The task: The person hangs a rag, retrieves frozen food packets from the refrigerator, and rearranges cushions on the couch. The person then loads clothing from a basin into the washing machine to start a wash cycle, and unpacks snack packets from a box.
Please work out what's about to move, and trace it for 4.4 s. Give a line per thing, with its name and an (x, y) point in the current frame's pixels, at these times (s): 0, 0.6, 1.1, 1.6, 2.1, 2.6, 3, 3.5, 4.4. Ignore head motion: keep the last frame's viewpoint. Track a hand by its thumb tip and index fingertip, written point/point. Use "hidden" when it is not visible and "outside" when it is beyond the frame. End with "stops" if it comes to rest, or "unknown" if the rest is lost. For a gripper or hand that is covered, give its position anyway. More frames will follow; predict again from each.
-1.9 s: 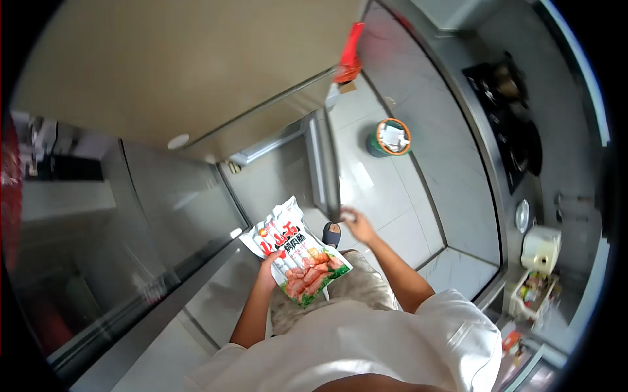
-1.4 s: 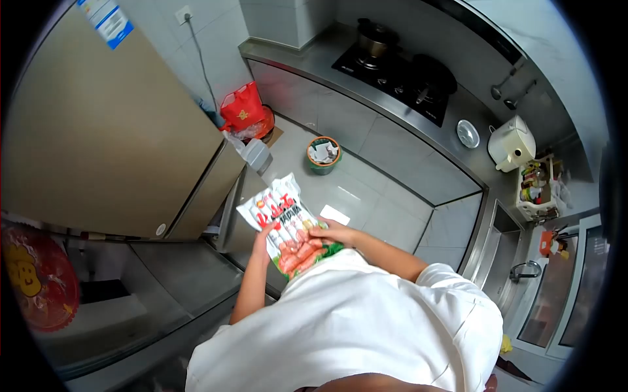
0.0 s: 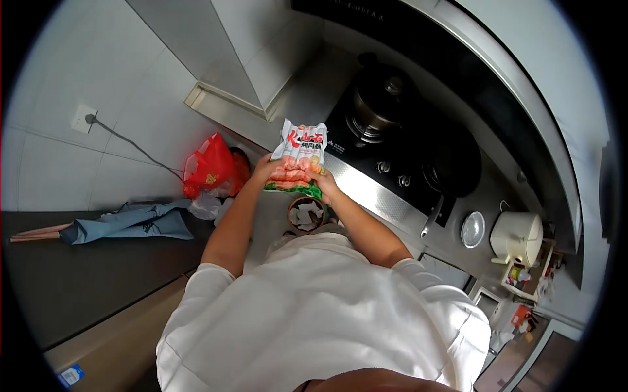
sausage packet: (297, 159) (296, 105) (289, 104) stops
sliding glass door: (149, 263) (149, 263) (149, 263) (149, 263) (149, 263) outside outside outside outside
left hand: (285, 161)/(283, 157) (275, 187)/(279, 186) (268, 219)/(262, 224) (276, 330)/(284, 337) outside outside outside outside outside
right hand: (306, 170)/(305, 166) (294, 130)/(304, 128) (279, 215)/(278, 219) (272, 311)/(283, 308) (313, 389)/(316, 387) outside outside outside outside

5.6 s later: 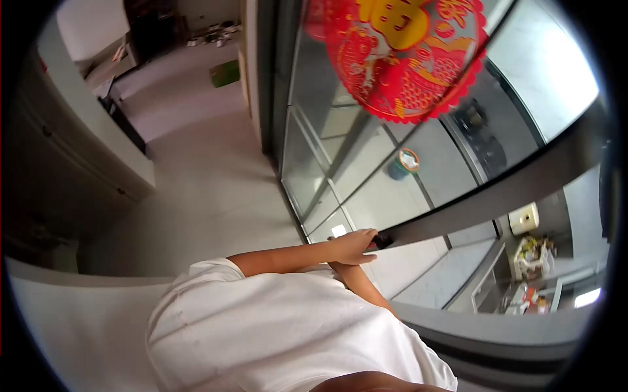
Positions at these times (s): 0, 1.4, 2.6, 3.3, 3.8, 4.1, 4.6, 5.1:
sliding glass door: (392, 137) (416, 185) (198, 79) hidden hidden hidden hidden hidden
left hand: (375, 257)/(372, 241) (351, 296)/(377, 281) (159, 113)/(161, 113) (144, 72)/(144, 74) (135, 47)/(136, 48) (132, 44)/(132, 45) (118, 44)/(119, 44) (115, 36)/(115, 37)
right hand: (327, 252)/(327, 241) (435, 358)/(454, 375) (157, 109)/(157, 109) (143, 67)/(141, 68) (138, 48)/(136, 50) (133, 43)/(131, 45) (119, 42)/(117, 44) (116, 37)/(115, 38)

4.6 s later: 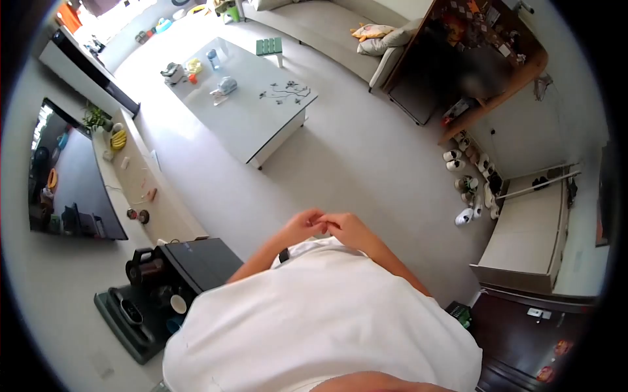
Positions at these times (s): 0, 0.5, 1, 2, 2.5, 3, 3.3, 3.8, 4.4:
toast-shaped plush cushion: (373, 31) (373, 31) (373, 31) (373, 31) (373, 33) (374, 24) (382, 23) (392, 21) (391, 25)
large grey cushion: (388, 41) (388, 41) (388, 41) (406, 40) (400, 28) (394, 10) stops
left hand: (323, 223)/(325, 219) (373, 89)/(371, 89) (349, 26)/(349, 27) (373, 18)/(372, 20) (387, 31)/(380, 28) (380, 12)/(379, 15) (388, 10)/(388, 13) (394, 3)/(395, 7) outside
right hand: (330, 224)/(320, 221) (374, 91)/(367, 91) (352, 25)/(346, 27) (407, 23)/(421, 27) (400, 10)/(406, 10) outside outside (392, 10)/(393, 8) outside

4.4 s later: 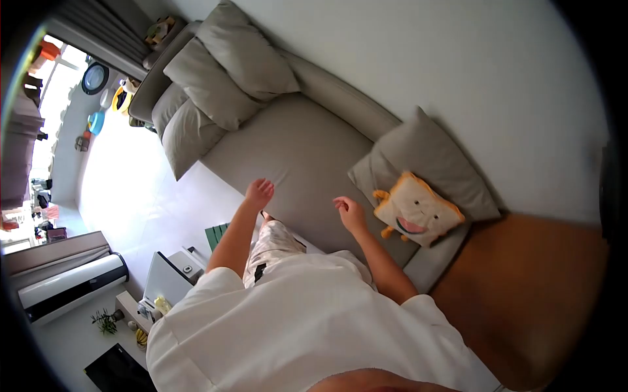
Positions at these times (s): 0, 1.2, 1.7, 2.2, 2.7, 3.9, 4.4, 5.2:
large grey cushion: (234, 64) (239, 130) (337, 103) (348, 95) (325, 95) stops
large grey cushion: (185, 132) (185, 132) (185, 132) (185, 132) (185, 132) (201, 113) (178, 98) (216, 46)
left hand: (262, 179)/(266, 179) (204, 107)/(209, 112) (288, 46)/(286, 52) (356, 36)/(359, 41) (223, 153)/(228, 154) (169, 137)/(169, 146) (146, 104)/(152, 111) (154, 20)/(161, 24)
right hand: (341, 205)/(336, 201) (293, 157)/(308, 140) (377, 121)/(394, 117) (395, 124)/(403, 124) (325, 163)/(327, 158) (176, 149)/(185, 151) (164, 138)/(169, 152) (222, 36)/(223, 35)

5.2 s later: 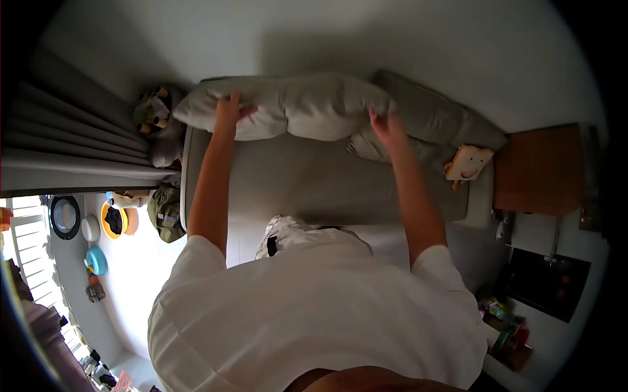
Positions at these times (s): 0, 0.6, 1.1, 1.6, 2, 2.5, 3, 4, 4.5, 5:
large grey cushion: (285, 106) (292, 82) (292, 82) (292, 82) hidden hidden hidden hidden hidden hidden
black clothing: (114, 220) (114, 220) (114, 220) (114, 220) (114, 220) (114, 220) (114, 220) (110, 219) (97, 221) (101, 222)
left hand: (237, 89)/(243, 95) (246, 241)/(251, 238) (197, 309)/(199, 303) (139, 324)/(141, 320) (96, 310)/(99, 306) (73, 278)/(76, 276) (79, 245)/(81, 244) (106, 215)/(112, 218) (97, 214)/(103, 215) (104, 216)/(112, 219)
right hand: (388, 106)/(380, 103) (289, 202)/(284, 199) (206, 273)/(202, 272) (144, 289)/(144, 286) (103, 272)/(104, 271) (82, 258)/(83, 256) (94, 236)/(102, 233) (105, 218)/(110, 213) (89, 225)/(92, 221) (89, 225)/(92, 221)

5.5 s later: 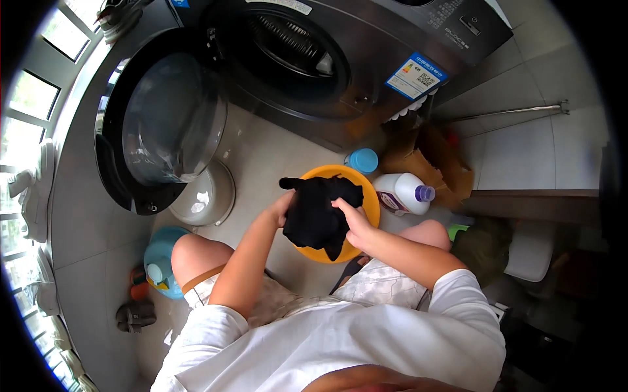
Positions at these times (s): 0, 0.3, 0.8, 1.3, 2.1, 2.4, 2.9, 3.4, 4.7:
black clothing: (320, 214) (273, 76) (263, 85) hidden hidden hidden hidden hidden hidden
round washing machine door: (162, 120) (162, 120) (162, 120) (162, 120) (246, 105) (284, 62) (289, 65) (294, 67) (294, 67)
left hand: (304, 182)/(320, 193) (268, 36)/(276, 40) (266, 96)/(249, 84) (281, 69)/(282, 56) (253, 136)/(220, 89) (352, 70)/(296, 45) unknown
right hand: (334, 201)/(330, 200) (290, 57)/(309, 58) (289, 119)/(290, 101) (323, 168)/(315, 163) (415, 109)/(406, 101) (483, 24)/(510, 9) (470, 24)/(494, 7) (475, 28)/(499, 10) (482, 33)/(505, 18)

